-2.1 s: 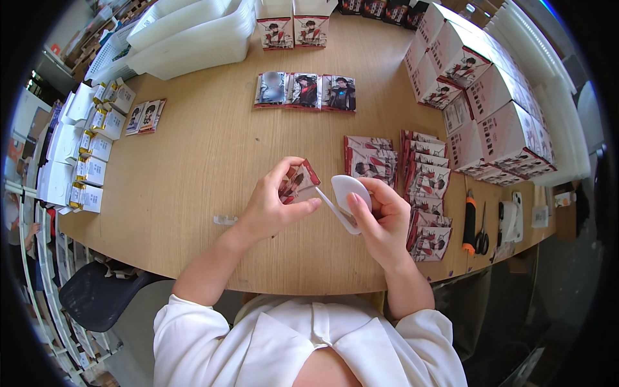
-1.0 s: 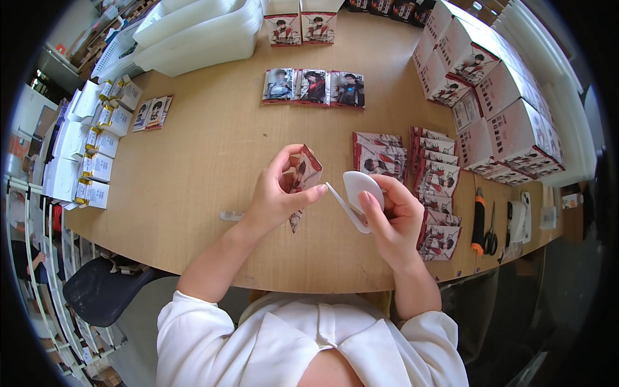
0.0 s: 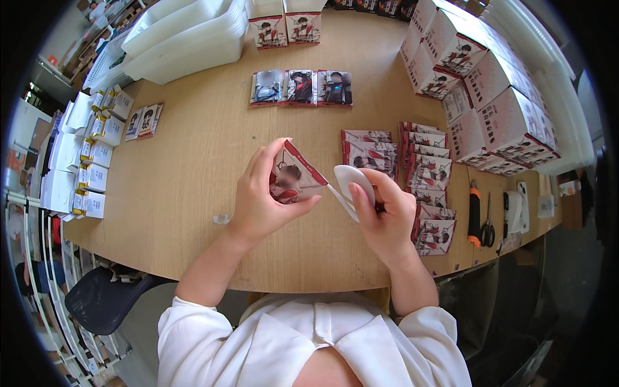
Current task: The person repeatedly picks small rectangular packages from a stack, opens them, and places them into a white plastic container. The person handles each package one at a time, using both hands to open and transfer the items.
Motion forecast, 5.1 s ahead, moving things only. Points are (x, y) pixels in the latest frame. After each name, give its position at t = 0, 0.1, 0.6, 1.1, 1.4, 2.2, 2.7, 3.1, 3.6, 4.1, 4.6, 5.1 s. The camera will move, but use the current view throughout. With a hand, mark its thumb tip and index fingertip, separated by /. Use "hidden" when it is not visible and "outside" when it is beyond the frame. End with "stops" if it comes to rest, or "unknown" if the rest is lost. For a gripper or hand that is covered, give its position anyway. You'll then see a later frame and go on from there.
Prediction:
white letter opener: (349, 189) (350, 189) (358, 201) (357, 202) (356, 201) (354, 201) (352, 202) (349, 203) (351, 195) (346, 199) (383, 184) (324, 224)
red and white card packet: (294, 177) (295, 176) (297, 204) (307, 214) (315, 217) (330, 227) (336, 232) (341, 237) (337, 235) (346, 245) (301, 207) (272, 156)
left hand: (313, 194)/(287, 140) (312, 196)/(290, 140) (299, 214)/(310, 202) (307, 224)/(316, 217) (313, 229)/(325, 217) (332, 235)/(343, 227) (339, 239)/(351, 231) (346, 246)/(356, 239) (340, 245)/(347, 238) (353, 255)/(358, 251) (299, 208)/(320, 198) (280, 190)/(274, 123)
right hand: (351, 187)/(357, 173) (353, 186)/(359, 172) (361, 195)/(359, 188) (358, 195)/(356, 189) (357, 193)/(356, 187) (358, 192)/(355, 188) (358, 195)/(355, 189) (356, 197)/(353, 192) (348, 205)/(361, 201) (344, 208)/(359, 204) (378, 172)/(384, 174) (329, 192)/(339, 182)

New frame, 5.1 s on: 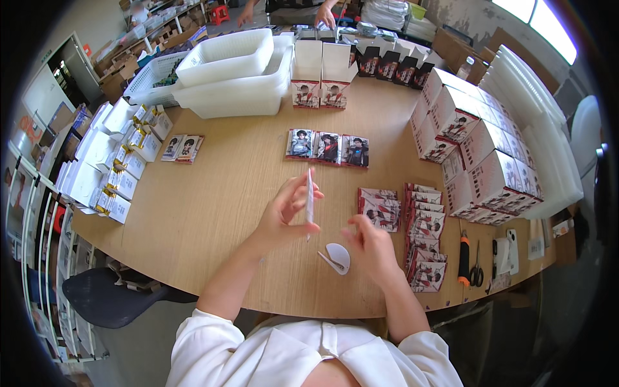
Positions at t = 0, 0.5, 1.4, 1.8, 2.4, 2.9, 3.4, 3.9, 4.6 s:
red and white card packet: (310, 201) (333, 223) (332, 227) (324, 246) (324, 248) (321, 213) (326, 204) (320, 213) (233, 177)
cartoon character card: hidden hidden (356, 225) (354, 228) (355, 230) (369, 195) (324, 215) (322, 212) (237, 178)
left hand: (315, 227)/(314, 177) (331, 239)/(336, 204) (332, 245)/(343, 206) (325, 225)/(346, 246) (326, 223)/(349, 249) (307, 195)/(337, 202) (331, 219)/(333, 201) (328, 222)/(323, 198) (222, 169)/(243, 160)
right hand: (346, 235)/(354, 228) (350, 237)/(350, 227) (363, 228)/(367, 225) (370, 226)/(360, 223) (368, 226)/(359, 222) (391, 210)/(387, 203) (342, 232)/(345, 228) (330, 245)/(329, 194) (248, 204)/(232, 152)

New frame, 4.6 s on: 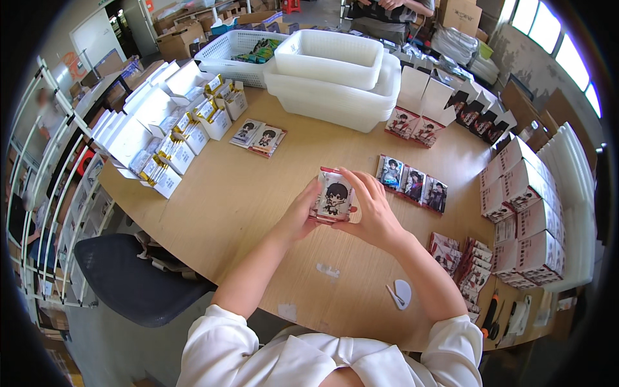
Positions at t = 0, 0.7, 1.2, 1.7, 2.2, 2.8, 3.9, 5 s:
red and white card packet: (333, 195) (301, 179) (294, 147) (293, 149) (294, 149) (291, 147) stops
cartoon character card: (336, 196) (302, 178) (295, 145) (293, 147) (294, 147) (292, 145) stops
left hand: (321, 183)/(340, 177) (293, 171)/(304, 165) (245, 163)/(255, 159) (240, 161)/(260, 152) (241, 161)/(260, 151) (240, 161)/(259, 151) (243, 158)/(250, 149) (417, 265)/(417, 238)
right hand: (339, 226)/(344, 171) (306, 206)/(302, 153) (296, 165)/(302, 125) (294, 166)/(302, 128) (294, 168)/(305, 127) (292, 165)/(303, 127) (449, 241)/(450, 218) (448, 263)/(454, 251)

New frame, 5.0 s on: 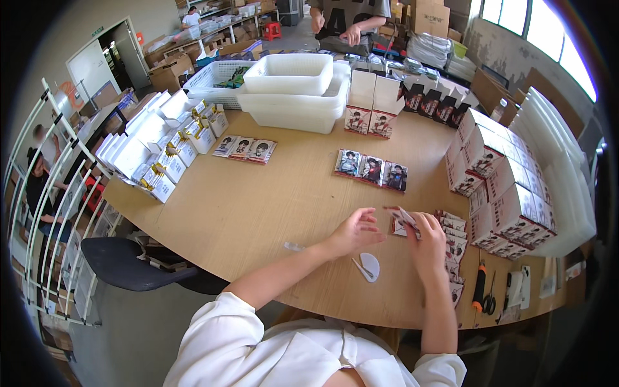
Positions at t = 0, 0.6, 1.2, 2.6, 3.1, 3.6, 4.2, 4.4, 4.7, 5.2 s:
white letter opener: (368, 267) (370, 266) (376, 249) (396, 230) (391, 232) (388, 235) (396, 243) (399, 241) (396, 240) (393, 239)
red and white card packet: (407, 220) (326, 195) (337, 211) (348, 235) (346, 235) (353, 247) (361, 251) (365, 254) (362, 257) (363, 260)
left hand: (381, 236)/(380, 214) (310, 187)/(340, 169) (335, 191)/(346, 195) (357, 228)/(357, 220) (365, 233)/(356, 221) (369, 251)/(361, 231) (368, 253)/(375, 252) (369, 255)/(376, 253) stops
right hand: (411, 230)/(413, 216) (365, 268)/(376, 248) (374, 248)/(382, 235) (393, 231)/(395, 214) (388, 233)/(391, 216) (388, 235)/(387, 219) (398, 235)/(399, 238) stops

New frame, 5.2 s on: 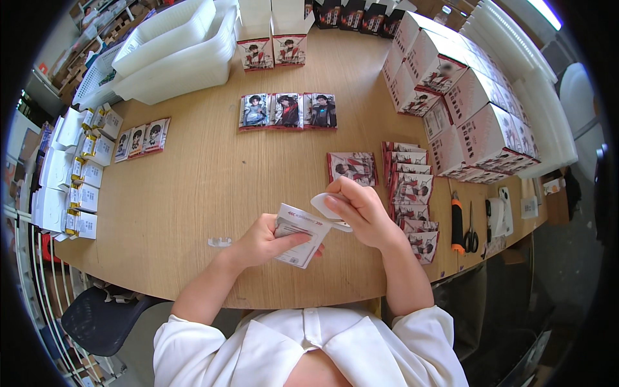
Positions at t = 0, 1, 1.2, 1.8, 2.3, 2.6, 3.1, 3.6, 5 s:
red and white card packet: (301, 235) (301, 242) (304, 242) (337, 287) (268, 201) (262, 189) (287, 218) (290, 211) (290, 201)
left hand: (307, 240)/(316, 230) (309, 247)/(318, 241) (311, 249)/(320, 240) (339, 289)/(341, 280) (237, 183)/(290, 168) (266, 217)/(273, 161) (303, 248)/(293, 184) (295, 227)/(291, 182) (301, 221)/(286, 176)
right hand: (327, 201)/(331, 201) (323, 211)/(332, 209) (320, 207)/(328, 207) (321, 201)/(329, 203) (319, 212)/(329, 206) (324, 204)/(329, 188) (296, 245)/(292, 187) (297, 224)/(302, 188) (338, 180)/(333, 182)

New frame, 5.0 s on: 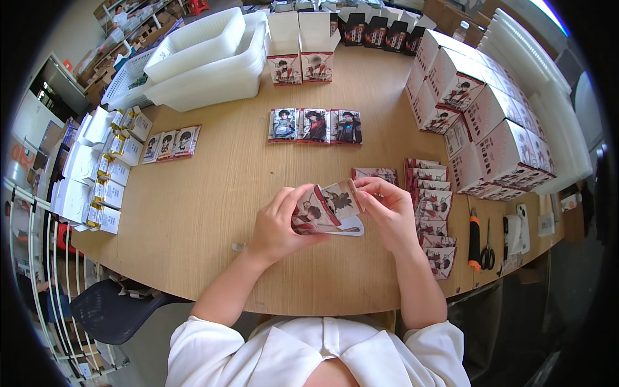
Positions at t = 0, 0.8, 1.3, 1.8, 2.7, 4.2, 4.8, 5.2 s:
red and white card packet: (313, 212) (304, 194) (292, 191) (307, 198) (297, 189) (207, 138) (205, 140) (193, 139)
cartoon character card: (341, 199) (327, 185) (308, 189) (312, 199) (301, 191) (208, 136) (206, 138) (193, 136)
left hand: (323, 231)/(311, 188) (310, 207)/(309, 190) (308, 208)/(304, 191) (310, 211)/(313, 192) (300, 207)/(302, 183) (192, 167)/(193, 165) stops
right hand: (360, 193)/(355, 195) (352, 198)/(362, 170) (322, 221)/(332, 189) (323, 231)/(343, 163) (307, 227)/(317, 147) (220, 158)/(211, 112) (217, 159)/(206, 115) (226, 147)/(207, 103)

